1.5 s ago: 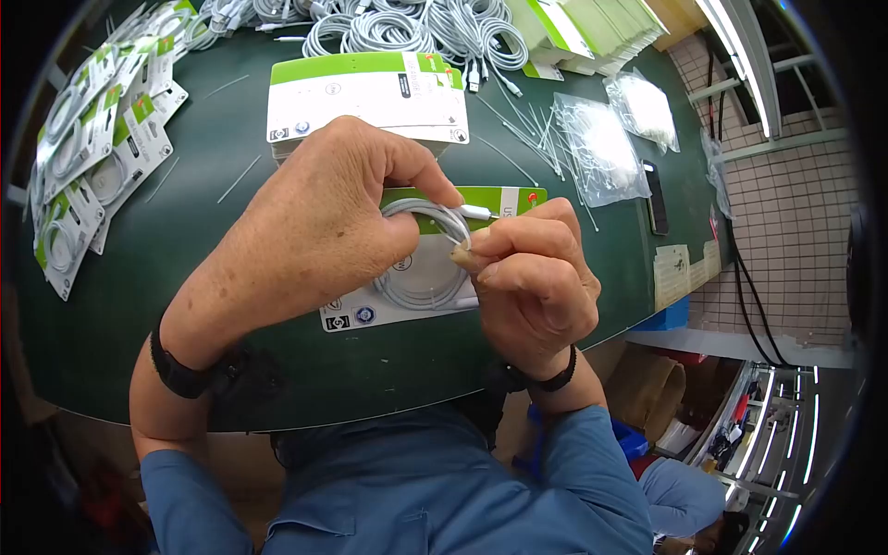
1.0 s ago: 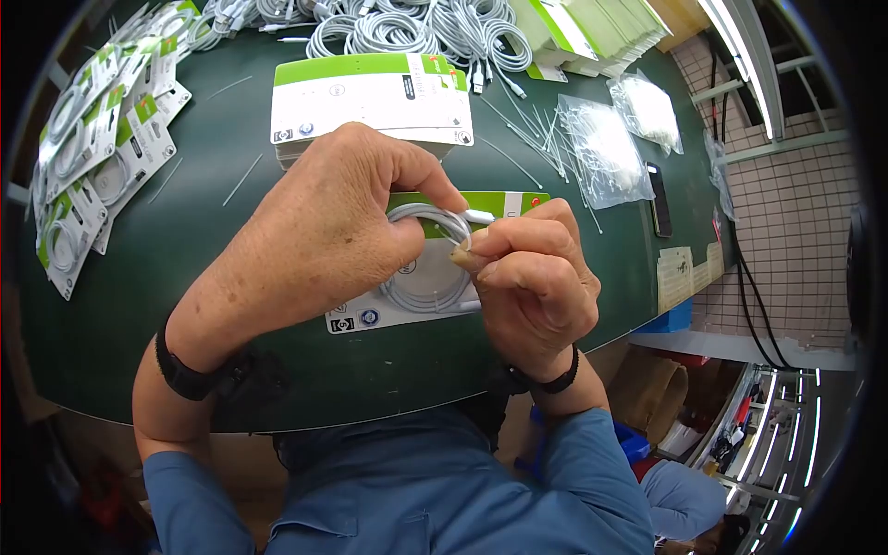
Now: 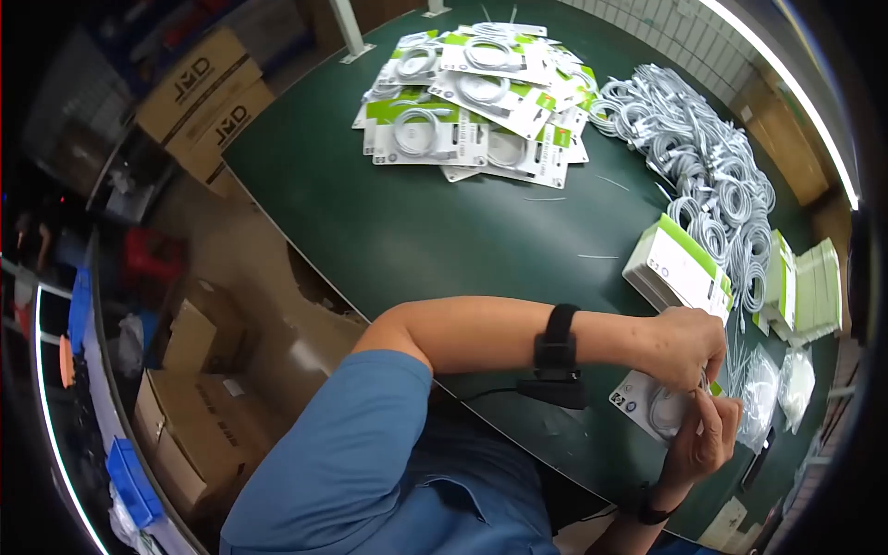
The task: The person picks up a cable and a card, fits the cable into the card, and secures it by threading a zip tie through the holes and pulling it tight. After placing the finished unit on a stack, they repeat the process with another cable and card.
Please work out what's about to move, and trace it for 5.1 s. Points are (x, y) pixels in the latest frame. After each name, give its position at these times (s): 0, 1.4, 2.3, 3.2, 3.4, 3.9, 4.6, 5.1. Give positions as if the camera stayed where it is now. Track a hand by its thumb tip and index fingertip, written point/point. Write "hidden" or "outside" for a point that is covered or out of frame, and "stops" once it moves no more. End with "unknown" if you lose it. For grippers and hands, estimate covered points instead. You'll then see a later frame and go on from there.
green and white packaging card: (666, 404) (668, 391) hidden (626, 425) (627, 425) (628, 423) (669, 392) (746, 337)
coiled white USB cable: (672, 408) (674, 393) hidden hidden hidden hidden hidden (723, 352)
left hand: (689, 380)/(696, 379) (684, 372)/(693, 376) (623, 430)/(629, 425) (606, 414)/(610, 406) (610, 411)/(616, 399) (612, 408)/(616, 398) (625, 409)/(639, 382) (731, 335)/(736, 309)
right hand: (699, 400)/(704, 387) (764, 421)/(780, 397) (647, 407)/(644, 387) (640, 380)/(634, 365) (646, 375)/(634, 371) (641, 370)/(636, 360) (686, 367)/(689, 344) (724, 377)/(736, 335)

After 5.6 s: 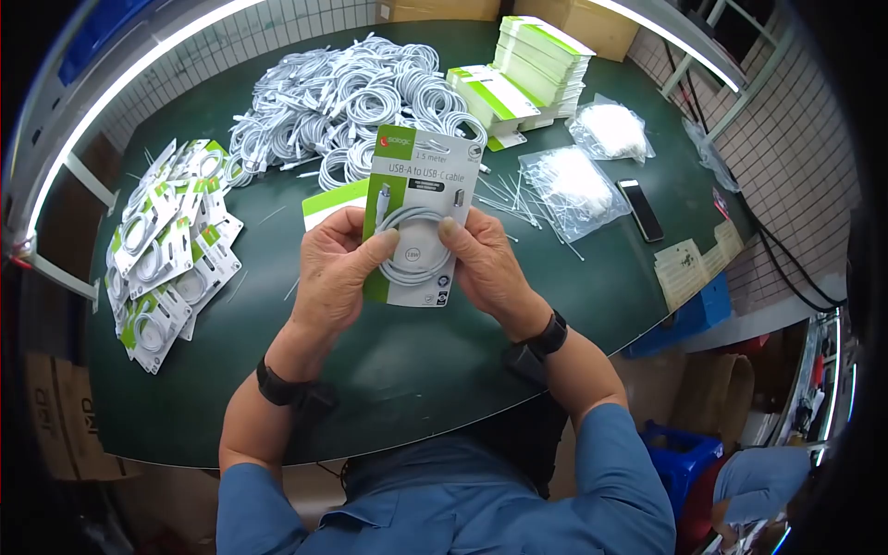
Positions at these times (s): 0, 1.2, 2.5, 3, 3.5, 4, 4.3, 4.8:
green and white packaging card: (420, 215) (447, 209) (469, 207) (470, 204) (463, 207) (480, 197) (463, 211) (444, 225)
coiled white USB cable: (413, 246) (447, 236) (459, 233) (459, 230) (457, 234) (461, 228) (446, 245) (425, 258)
left hand: (390, 237)/(390, 217) (432, 243)/(425, 208) (458, 278)/(460, 266) (464, 272)/(465, 258) (465, 277)/(468, 262) (437, 259)/(415, 221) (439, 269)/(422, 244) (406, 272)/(404, 265)
right hand: (444, 220)/(416, 209) (471, 206)/(447, 198) (489, 209)/(470, 202) (492, 205)/(475, 200) (480, 210)/(468, 203) (487, 216)/(474, 200) (474, 236)/(461, 216) (436, 264)/(438, 237)

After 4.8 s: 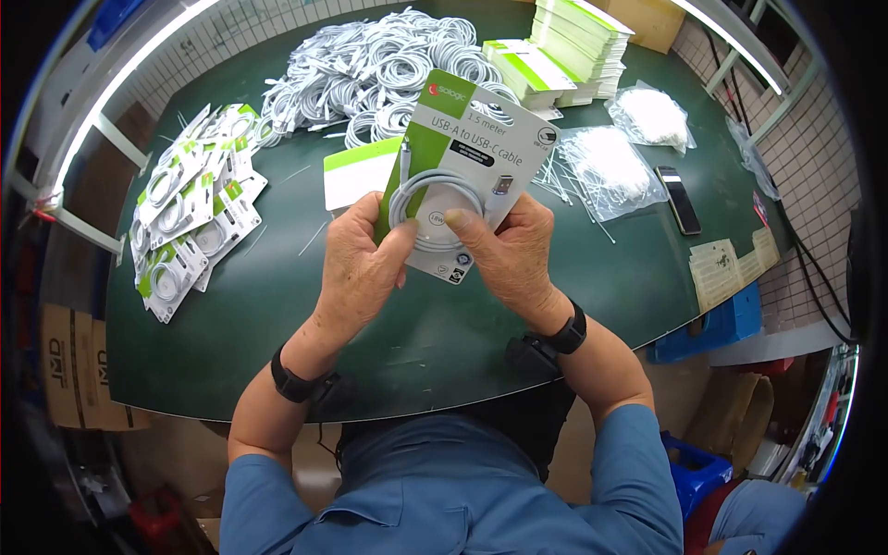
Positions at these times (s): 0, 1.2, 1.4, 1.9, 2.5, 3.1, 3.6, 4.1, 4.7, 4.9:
green and white packaging card: (458, 178) (404, 234) (407, 230) (412, 217) (301, 143) (297, 163) (340, 162) (355, 167) (366, 173) (364, 173)
coiled white USB cable: (436, 211) (411, 239) (411, 234) (417, 225) (315, 156) hidden hidden hidden hidden hidden
white zip tie: hidden hidden hidden hidden hidden hidden hidden (318, 141) (342, 144) (340, 145)
white zip tie: hidden hidden hidden (544, 208) (506, 210) (505, 186) (456, 191) (454, 214) (463, 257) (461, 255)
left hand: (414, 224)/(414, 218) (395, 228)/(348, 162) (396, 224)/(371, 184) (394, 210)/(395, 187) (287, 161)/(284, 137) (315, 178)/(294, 155) (349, 192)/(333, 178) (366, 194)/(349, 185) (386, 216)/(360, 208) (382, 214)/(358, 207)
right hand: (445, 216)/(451, 190) (426, 228)/(424, 197) (428, 222)/(426, 200) (449, 202)/(441, 182) (509, 214)/(521, 204) (505, 165)/(495, 152) (450, 191)/(443, 173) (445, 209)/(443, 197) (428, 257)/(436, 237) (427, 253)/(431, 237)

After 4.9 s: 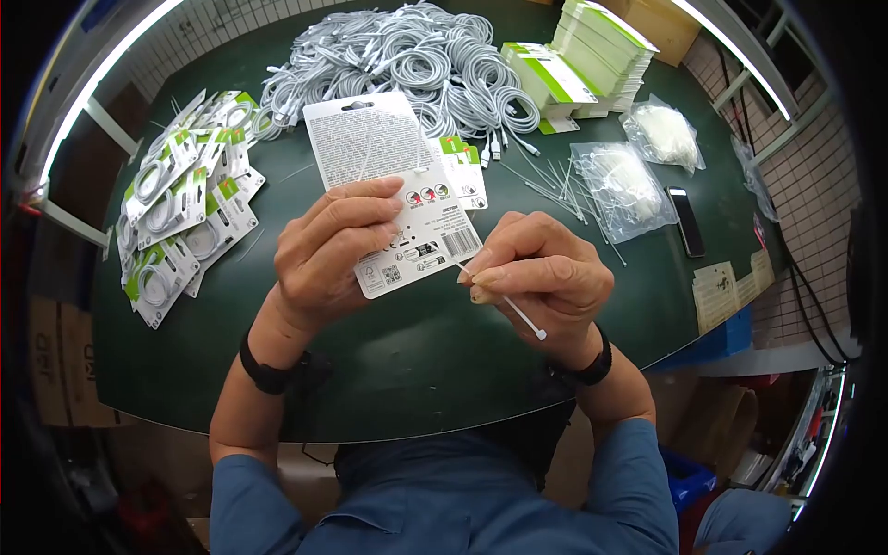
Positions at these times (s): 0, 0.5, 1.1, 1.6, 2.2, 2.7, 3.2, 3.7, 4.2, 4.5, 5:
green and white packaging card: (391, 191) (387, 192) (398, 200) (416, 298) (417, 287) (421, 281) (434, 266) (432, 262) (431, 262) (438, 269) (436, 272)
coiled white USB cable: hidden hidden hidden hidden (422, 292) (418, 284) (437, 272) (442, 264) (438, 265) (443, 269) (438, 275)
white zip tie: (365, 157) (369, 157) (388, 165) (404, 249) hidden hidden hidden hidden hidden hidden hidden
white zip tie: (505, 300) (495, 287) (498, 274) (517, 361) (512, 210) (483, 250) (456, 285) (446, 293) (445, 293) (450, 286) (454, 280)
left hand: (409, 239)/(385, 232) (408, 243)/(387, 235) (420, 257)/(403, 249) (447, 369)/(455, 363) (385, 232)/(404, 222) (401, 223)/(416, 204) (429, 257)/(427, 209) (418, 243)/(416, 199) (417, 239)/(417, 194) (426, 241)/(427, 203) (436, 247)/(433, 217)
right hand: (465, 292)/(478, 282) (462, 283)/(473, 271) (463, 273)/(473, 260) (498, 368)/(495, 354) (500, 237)/(511, 225) (442, 261)/(426, 270) (452, 259)/(456, 263) (437, 311)/(454, 319) (436, 318)/(461, 323) (445, 299)/(473, 303) (467, 234)/(457, 222)

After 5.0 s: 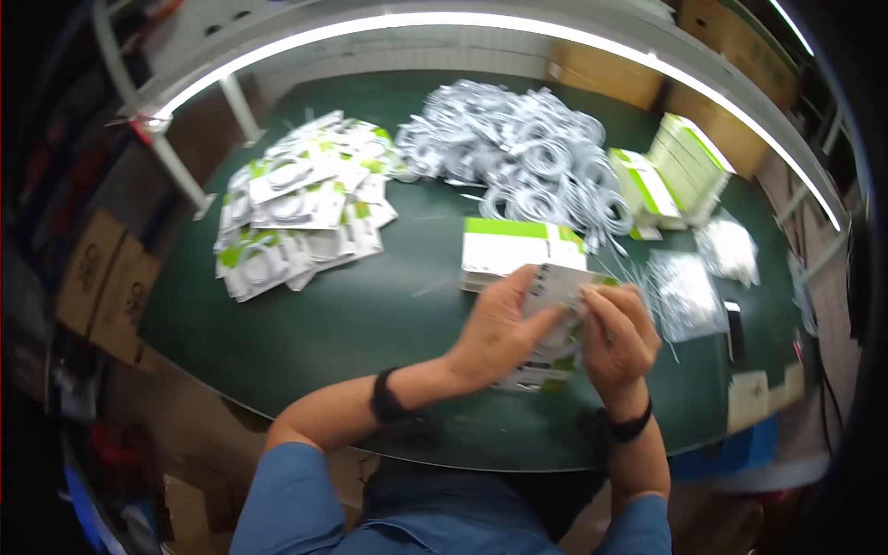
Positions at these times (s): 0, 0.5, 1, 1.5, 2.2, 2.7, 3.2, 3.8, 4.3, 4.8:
green and white packaging card: (552, 327) (556, 329) (566, 327) (567, 329) (558, 330) (555, 333) (564, 352) (567, 354) (563, 356) (537, 311)
coiled white USB cable: (554, 330) (557, 335) (565, 329) (567, 331) (557, 339) (558, 338) (563, 359) (565, 364) (563, 362) (540, 308)
white zip tie: (578, 330) (579, 329) (580, 327) (582, 331) hidden hidden hidden hidden (586, 298) hidden
left hand: (559, 309)/(560, 286) (563, 313)/(560, 286) (565, 313)/(566, 277) (567, 313)/(570, 277) (562, 317)/(564, 289) (554, 316)/(560, 281) (554, 331)/(564, 296) (559, 338)/(567, 305) (572, 343)/(572, 312) (544, 277)/(540, 255)
right hand: (585, 303)/(587, 291) (578, 328)/(577, 325) (585, 330)/(592, 332) (585, 318)/(598, 317) (581, 324)/(583, 313) (610, 310)/(615, 298) (587, 322)/(581, 320) (595, 291)/(599, 291) (593, 284)/(597, 288) (578, 300)/(567, 287)

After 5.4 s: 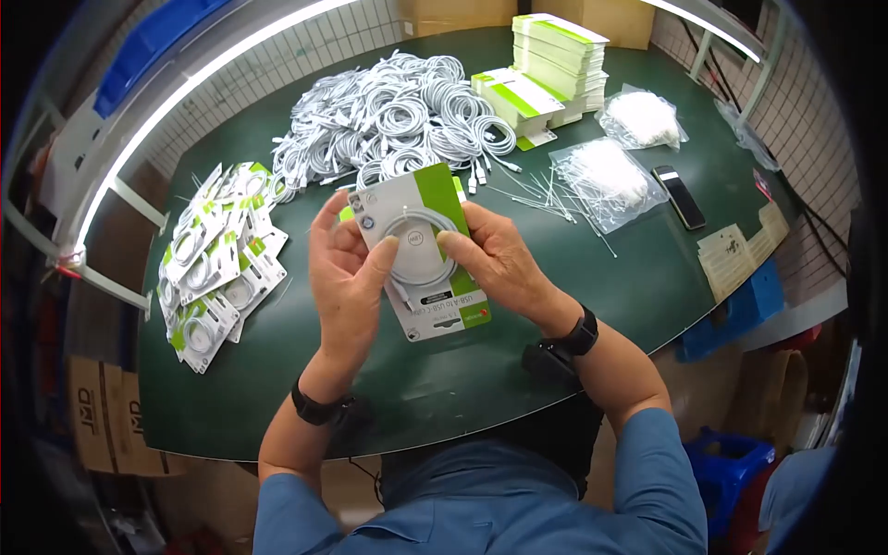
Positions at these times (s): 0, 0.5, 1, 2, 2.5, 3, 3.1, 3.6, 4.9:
green and white packaging card: (419, 253) (436, 245) (446, 235) hidden hidden hidden hidden hidden hidden
coiled white USB cable: (419, 248) (432, 234) (449, 227) hidden hidden hidden hidden hidden hidden
coiled white USB cable: hidden hidden hidden hidden (401, 163) (356, 128) (339, 113) (415, 245) (430, 277)
left hand: (390, 237)/(356, 194) (426, 259)/(407, 212) (433, 305)/(436, 279) (276, 221)/(278, 213) (391, 187)/(406, 172) (369, 121)/(369, 119) (350, 104)/(354, 105) (380, 227)/(407, 229) (428, 243)/(427, 249)
right hand: (440, 238)/(426, 226) (456, 219)/(449, 220) (481, 212)/(469, 215) (457, 212)/(443, 215) (467, 203)/(455, 207) (463, 208)/(451, 211) (463, 206)/(451, 211) (481, 223)/(465, 219) (444, 254)/(447, 285)

